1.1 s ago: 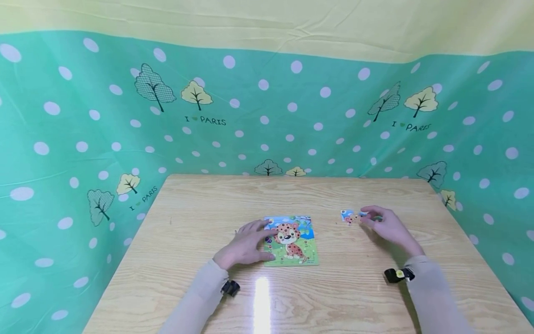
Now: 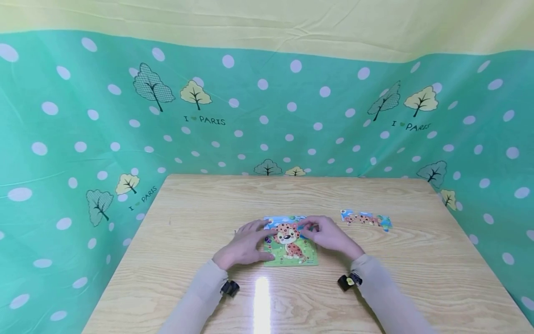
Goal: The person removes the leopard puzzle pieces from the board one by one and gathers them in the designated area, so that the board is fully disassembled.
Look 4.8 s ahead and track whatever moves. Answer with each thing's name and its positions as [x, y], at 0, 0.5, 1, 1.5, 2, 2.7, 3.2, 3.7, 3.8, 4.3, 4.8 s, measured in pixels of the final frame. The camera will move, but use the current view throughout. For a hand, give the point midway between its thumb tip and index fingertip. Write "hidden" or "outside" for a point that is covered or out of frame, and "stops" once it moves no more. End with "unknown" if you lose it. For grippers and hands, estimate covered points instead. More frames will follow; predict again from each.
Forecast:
puzzle piece with leopard cheek and bug: [273, 239] [273, 239] [274, 239] [275, 238] [275, 238] [280, 237] [286, 236] [309, 229] [319, 228] [341, 229] [349, 231]
right hand: [296, 231] [274, 239] [274, 243] [275, 242] [275, 236] [281, 233] [286, 231] [312, 224] [319, 223] [343, 224] [351, 229]

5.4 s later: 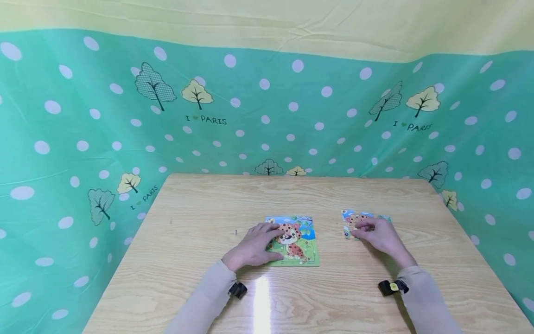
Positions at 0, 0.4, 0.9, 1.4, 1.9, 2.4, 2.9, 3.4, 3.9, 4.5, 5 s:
right hand: [353, 231] [353, 231] [346, 229] [323, 231] [294, 235] [286, 238] [284, 240] [285, 239] [287, 234] stops

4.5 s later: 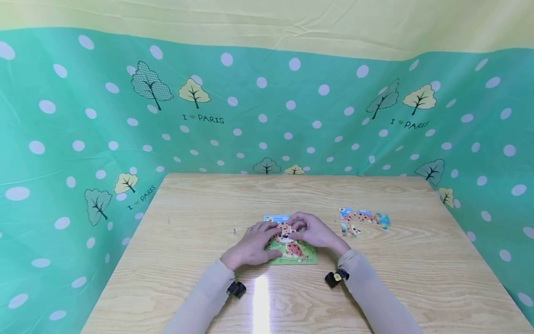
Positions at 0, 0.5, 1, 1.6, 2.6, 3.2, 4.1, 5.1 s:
puzzle piece with leopard face: [288, 234] [288, 233] [288, 233] [293, 230] [325, 224] [347, 221] [370, 224] [365, 230]
left hand: [280, 242] [282, 241] [281, 240] [282, 239] [285, 247] [287, 249] stops
right hand: [286, 233] [286, 234] [286, 232] [293, 225] [322, 217] [346, 212] [369, 219] [368, 229]

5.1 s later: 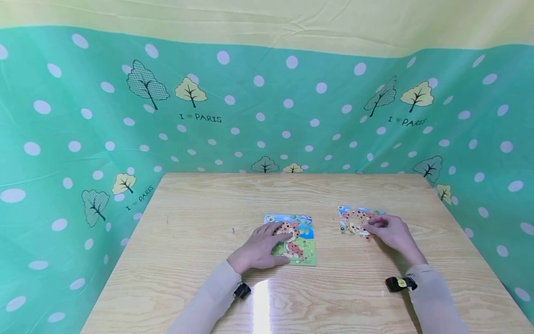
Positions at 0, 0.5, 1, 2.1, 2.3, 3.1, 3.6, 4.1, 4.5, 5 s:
blue and green puzzle edge piece: [306, 238] [306, 238] [306, 238] [306, 236] [306, 236] [306, 235] [305, 235] [304, 235] [304, 235] [320, 229]
right hand: [366, 227] [359, 222] [334, 223] [301, 241] [301, 241] [302, 241] [303, 234] [303, 237] [306, 233] [321, 224]

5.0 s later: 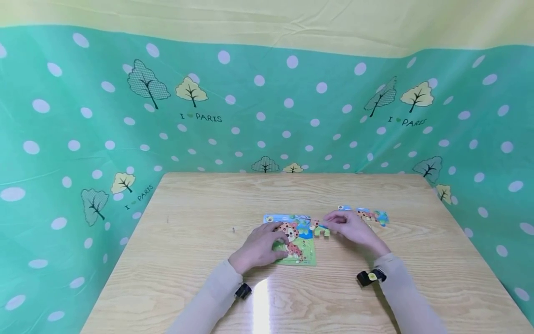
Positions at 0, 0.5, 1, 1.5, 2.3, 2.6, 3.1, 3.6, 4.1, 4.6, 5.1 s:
blue and green puzzle edge piece: [320, 229] [347, 227] [370, 227] [383, 232] stops
left hand: [286, 253] [286, 251] [284, 251] [283, 252] [279, 250] [277, 251] [276, 252] stops
right hand: [322, 224] [347, 219] [372, 219] [387, 226] [386, 227] [378, 225] [335, 225] [304, 232] [282, 242] [267, 254] [266, 254]

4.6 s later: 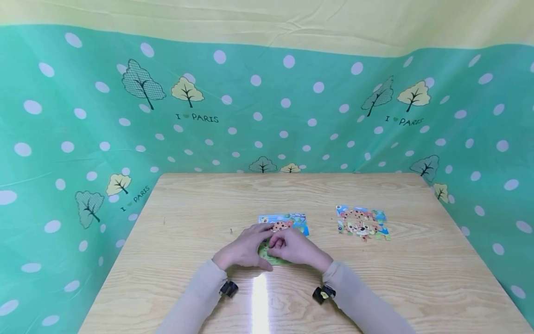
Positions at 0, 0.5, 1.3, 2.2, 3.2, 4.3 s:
green grass puzzle corner piece: [269, 254] [268, 251] [268, 249] [290, 240] [326, 237] [347, 242]
right hand: [265, 255] [264, 255] [267, 247] [291, 236] [327, 234] [349, 242]

